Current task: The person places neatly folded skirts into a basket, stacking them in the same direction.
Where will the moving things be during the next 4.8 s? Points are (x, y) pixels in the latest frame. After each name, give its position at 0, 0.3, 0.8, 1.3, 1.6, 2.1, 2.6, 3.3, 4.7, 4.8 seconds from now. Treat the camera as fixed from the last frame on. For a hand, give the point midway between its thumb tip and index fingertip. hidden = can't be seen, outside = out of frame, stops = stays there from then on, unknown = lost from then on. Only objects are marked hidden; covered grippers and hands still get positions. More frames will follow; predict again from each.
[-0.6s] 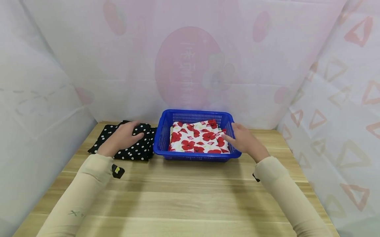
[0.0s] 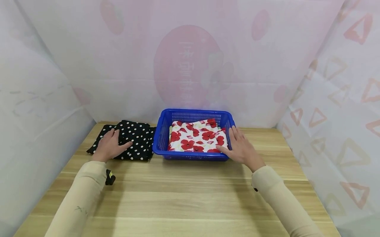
folded black polka-dot skirt: (124, 141) (124, 141) (125, 141) (125, 140) (124, 142) (123, 150) (122, 160) (121, 174) (155, 191) (159, 191)
left hand: (120, 136) (122, 136) (125, 138) (125, 140) (126, 142) (123, 149) (122, 159) (121, 173) (155, 188) (159, 189)

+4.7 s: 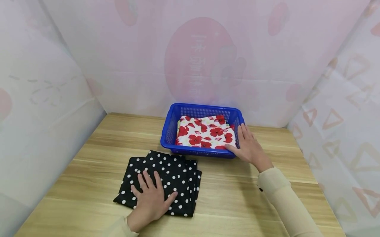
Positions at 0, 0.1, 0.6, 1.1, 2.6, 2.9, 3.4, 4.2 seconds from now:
folded black polka-dot skirt: (161, 184) (165, 184) (180, 185) (181, 186) (182, 186) (182, 186) (182, 191) (190, 170)
left hand: (162, 182) (166, 182) (181, 182) (162, 167) (145, 178) (147, 179) (144, 183) (142, 161)
right hand: (227, 135) (227, 135) (227, 135) (228, 138) (212, 181) (211, 180) (212, 180) (227, 157)

